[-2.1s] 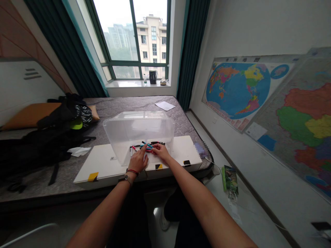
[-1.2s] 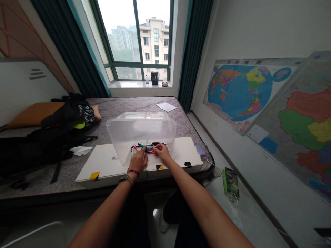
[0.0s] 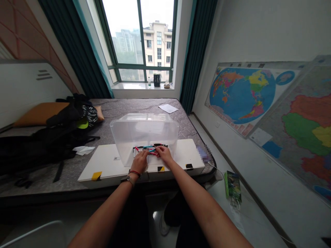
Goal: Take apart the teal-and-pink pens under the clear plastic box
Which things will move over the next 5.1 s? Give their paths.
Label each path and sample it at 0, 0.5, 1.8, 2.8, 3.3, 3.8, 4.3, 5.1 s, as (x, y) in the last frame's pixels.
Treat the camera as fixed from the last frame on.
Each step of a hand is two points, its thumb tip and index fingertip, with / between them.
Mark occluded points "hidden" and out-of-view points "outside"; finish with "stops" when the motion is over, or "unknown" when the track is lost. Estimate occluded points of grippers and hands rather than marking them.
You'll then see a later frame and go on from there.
left hand: (145, 157)/(150, 154) (147, 154)/(147, 146) (146, 154)/(147, 150) (145, 152)/(145, 156) (149, 154)/(146, 151) (146, 153)/(145, 156) (149, 154)/(147, 152) (145, 152)/(145, 153)

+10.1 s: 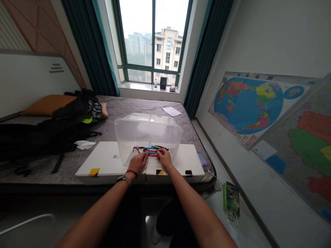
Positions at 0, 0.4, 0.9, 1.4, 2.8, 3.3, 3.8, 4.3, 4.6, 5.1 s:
pink pen barrel: (138, 149) (139, 149) (141, 147) (147, 150) (147, 150) (147, 151) hidden hidden hidden hidden
left hand: (148, 155)/(149, 152) (146, 148)/(146, 146) (141, 144)/(142, 143) (140, 153)/(141, 154) (141, 157)/(146, 154) (144, 159)/(147, 156) stops
right hand: (157, 151)/(157, 152) (157, 152)/(157, 152) (157, 152)/(157, 152) (157, 152)/(157, 152) (158, 151)/(158, 152) (156, 152)/(156, 152) (137, 141)/(136, 141) (139, 147)/(138, 147) (138, 145)/(138, 146) (136, 147)/(135, 148)

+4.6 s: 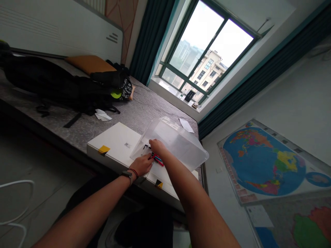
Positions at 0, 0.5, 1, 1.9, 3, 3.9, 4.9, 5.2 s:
right hand: (152, 146)/(150, 145) (149, 146)/(147, 146) (151, 147)/(149, 146) (158, 152)/(158, 152) (167, 161)/(167, 158) (165, 164)/(165, 161) (165, 163)/(165, 161) (171, 166)/(170, 162)

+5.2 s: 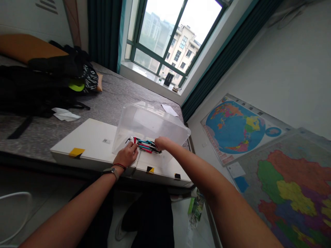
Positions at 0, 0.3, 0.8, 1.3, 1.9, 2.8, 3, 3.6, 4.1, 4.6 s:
pink pen barrel: (135, 141) (135, 141) (135, 141) (135, 141) (135, 141) (145, 144) (149, 145) hidden hidden hidden
dark pen with teal trim: hidden hidden hidden (153, 144) (141, 143) (154, 155) stops
left hand: (137, 150)/(138, 146) (137, 149)/(138, 146) (137, 149)/(138, 146) (138, 149)/(138, 147) (140, 149)/(137, 147) (140, 151)/(143, 149) (141, 147)/(143, 148) (152, 150)/(154, 149) (152, 150)/(151, 152) (151, 150)/(151, 152)
right hand: (159, 150)/(157, 147) (156, 150)/(155, 149) (153, 151)/(154, 148) (153, 143)/(152, 142) (140, 146)/(141, 143) (155, 155)/(155, 154) stops

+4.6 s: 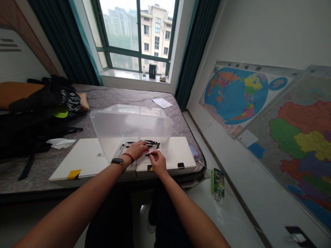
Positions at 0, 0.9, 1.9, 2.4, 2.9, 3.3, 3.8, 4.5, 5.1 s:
dark pen with teal trim: (149, 154) (150, 155) (142, 151) stops
left hand: (146, 149)/(147, 151) (146, 148)/(146, 149) (140, 153)/(141, 151) (138, 153)/(141, 150) (137, 152)/(140, 150) (138, 151)/(139, 150) (139, 152)/(138, 150) (140, 153)/(139, 151) (138, 151)/(138, 154)
right hand: (150, 155)/(150, 154) (151, 155)/(151, 153) (146, 150)/(147, 148) (145, 151)/(146, 149) (145, 152)/(146, 149) (144, 152)/(145, 150) (143, 149)/(146, 153) (144, 150)/(146, 151) (145, 152)/(146, 151)

